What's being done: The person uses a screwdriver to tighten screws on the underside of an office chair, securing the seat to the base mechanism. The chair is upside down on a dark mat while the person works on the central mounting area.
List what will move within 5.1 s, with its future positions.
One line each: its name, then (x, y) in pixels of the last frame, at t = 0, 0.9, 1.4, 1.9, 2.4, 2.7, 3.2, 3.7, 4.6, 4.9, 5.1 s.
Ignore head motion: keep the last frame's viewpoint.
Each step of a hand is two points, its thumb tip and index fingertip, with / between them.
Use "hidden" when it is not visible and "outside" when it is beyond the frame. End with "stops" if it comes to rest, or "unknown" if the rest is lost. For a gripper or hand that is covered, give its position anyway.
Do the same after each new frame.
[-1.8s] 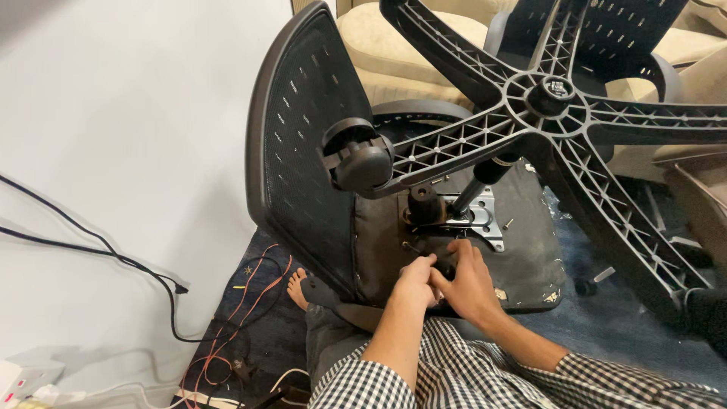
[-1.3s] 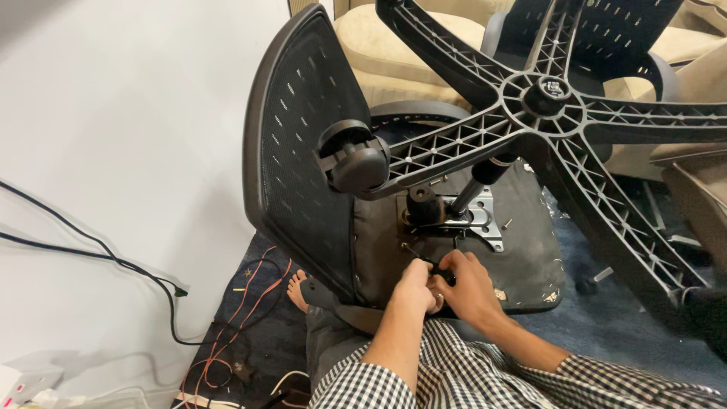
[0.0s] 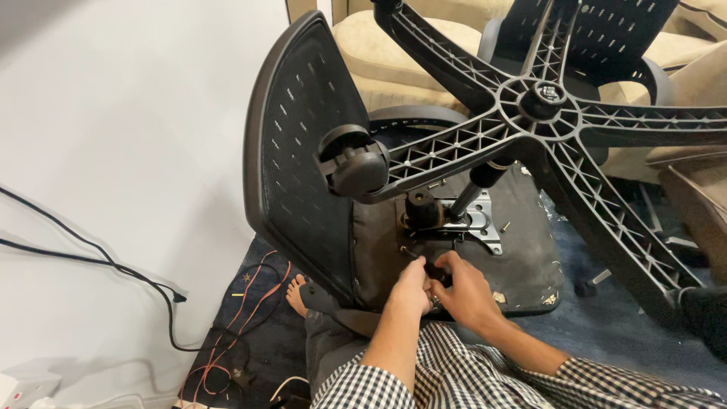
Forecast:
right hand: (432, 280)/(441, 259) (430, 282)/(442, 261) (431, 282)/(451, 258) (432, 275)/(450, 255) (439, 269)/(462, 255) (438, 280)/(445, 257) (439, 267)/(456, 266) (440, 275)/(453, 262) (435, 281)/(444, 261) (445, 280)/(445, 260) (437, 273)/(448, 256)

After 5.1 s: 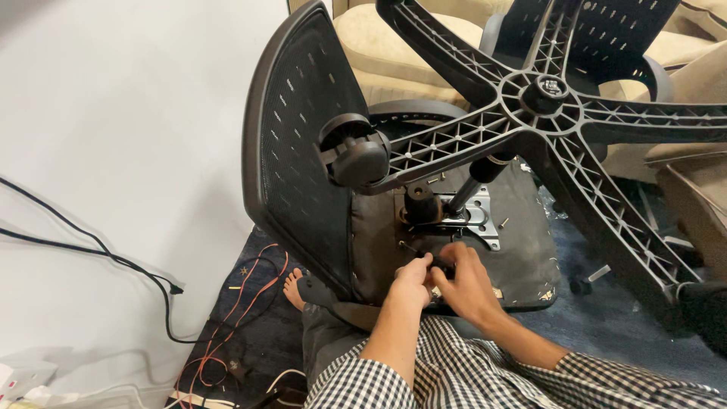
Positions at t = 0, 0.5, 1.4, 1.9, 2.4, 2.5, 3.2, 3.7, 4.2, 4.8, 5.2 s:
right hand: (436, 269)/(447, 252) (435, 269)/(454, 258) (431, 277)/(456, 274) (438, 262)/(455, 251) (444, 264)/(458, 251) (443, 266)/(453, 254) (443, 277)/(444, 259) (434, 283)/(438, 262) (435, 276)/(455, 246) (438, 271)/(449, 255) (435, 272)/(451, 263)

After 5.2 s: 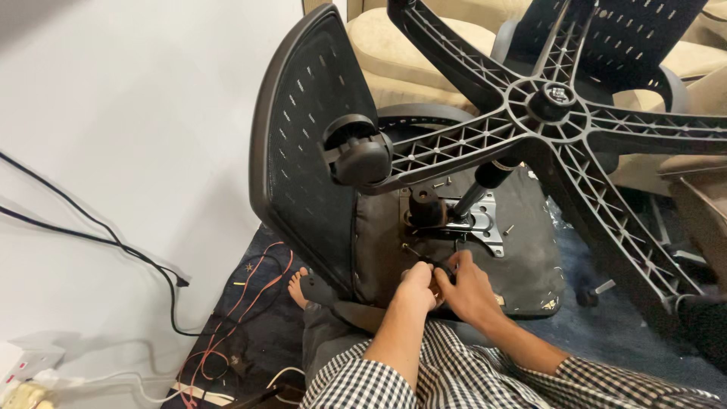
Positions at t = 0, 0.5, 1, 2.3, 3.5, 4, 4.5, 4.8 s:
right hand: (438, 273)/(455, 265) (440, 276)/(460, 275) (440, 276)/(452, 263) (441, 269)/(456, 257) (440, 279)/(451, 263) (437, 266)/(456, 269) (434, 277)/(441, 258) (439, 272)/(452, 255)

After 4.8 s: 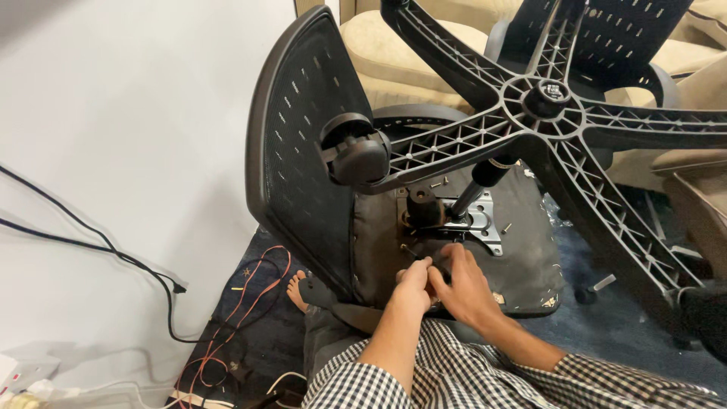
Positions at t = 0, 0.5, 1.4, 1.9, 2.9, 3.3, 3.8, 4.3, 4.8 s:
right hand: (436, 271)/(448, 253) (438, 271)/(453, 258) (436, 269)/(453, 257) (442, 274)/(439, 247) (435, 281)/(444, 257) (436, 274)/(451, 258) (436, 276)/(442, 261) (436, 274)/(437, 254) (437, 280)/(431, 257)

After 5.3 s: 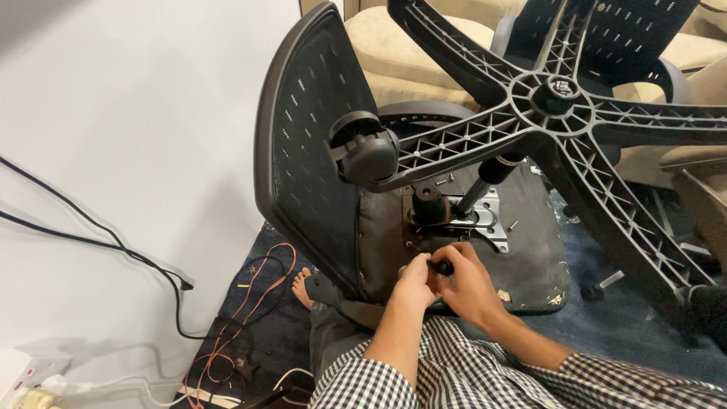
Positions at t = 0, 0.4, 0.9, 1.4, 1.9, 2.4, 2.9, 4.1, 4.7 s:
right hand: (442, 276)/(439, 259) (440, 275)/(437, 257) (439, 282)/(437, 263) (441, 280)/(440, 266) (442, 279)/(440, 263) (438, 280)/(443, 260) (444, 272)/(456, 253) (443, 280)/(437, 267) (437, 285)/(437, 262)

